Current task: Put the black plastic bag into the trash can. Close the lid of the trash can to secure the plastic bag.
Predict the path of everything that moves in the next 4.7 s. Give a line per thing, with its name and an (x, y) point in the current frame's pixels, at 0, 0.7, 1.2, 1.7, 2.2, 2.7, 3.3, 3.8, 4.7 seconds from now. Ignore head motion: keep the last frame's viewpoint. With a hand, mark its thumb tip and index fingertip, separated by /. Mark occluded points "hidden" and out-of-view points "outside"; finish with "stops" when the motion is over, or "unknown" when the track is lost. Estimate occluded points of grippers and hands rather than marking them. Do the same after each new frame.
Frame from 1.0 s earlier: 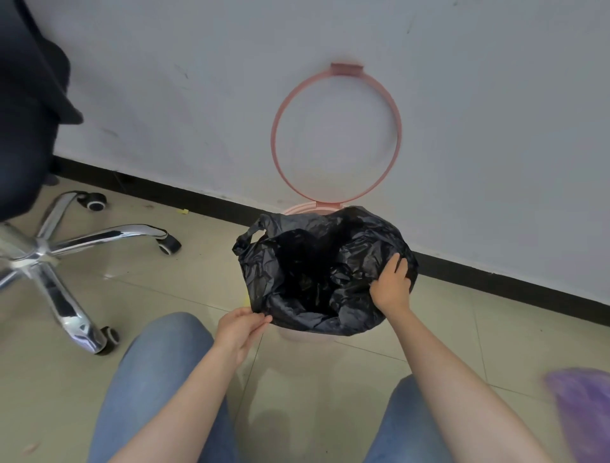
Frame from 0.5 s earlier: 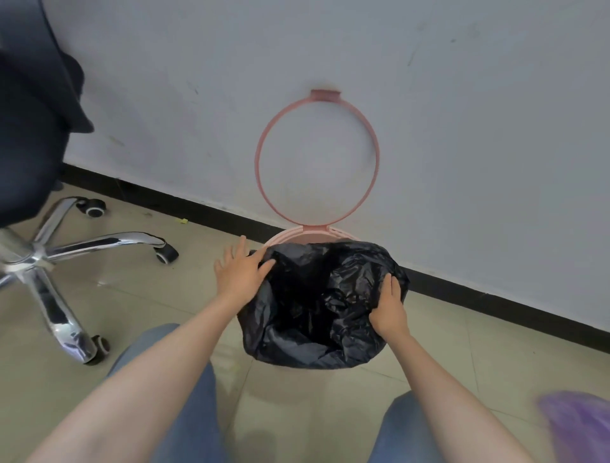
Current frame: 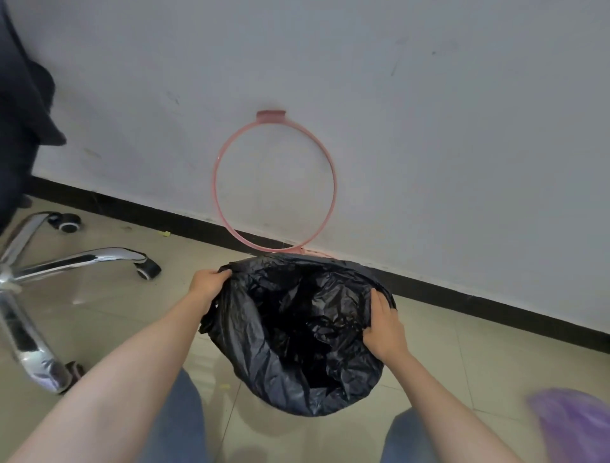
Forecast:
black plastic bag: (300, 331) (306, 334) (317, 326) (321, 321) (322, 322) (325, 321) (334, 327) (325, 331) (333, 284)
pink ring lid: (274, 184) (274, 184) (274, 184) (274, 184) (274, 184) (274, 184) (316, 183) (351, 273) (334, 283)
pink trash can: (305, 336) (305, 336) (317, 329) (322, 325) (322, 325) (322, 324) (329, 330) (320, 338) (326, 302)
left hand: (231, 270)/(236, 280) (246, 295)/(251, 274) (262, 297)/(266, 294) (279, 320)/(272, 274) (269, 313)/(261, 274) (262, 315)/(253, 274) (271, 307)/(267, 272) (276, 307)/(264, 286) (286, 284)/(265, 263)
right hand: (368, 326)/(373, 287) (319, 258)/(326, 249) (374, 299)/(381, 287) (339, 339)/(329, 311) (335, 322)/(342, 317) (250, 152)/(222, 113) (292, 159)/(281, 154) (327, 303)/(308, 280) (303, 359)/(312, 335)

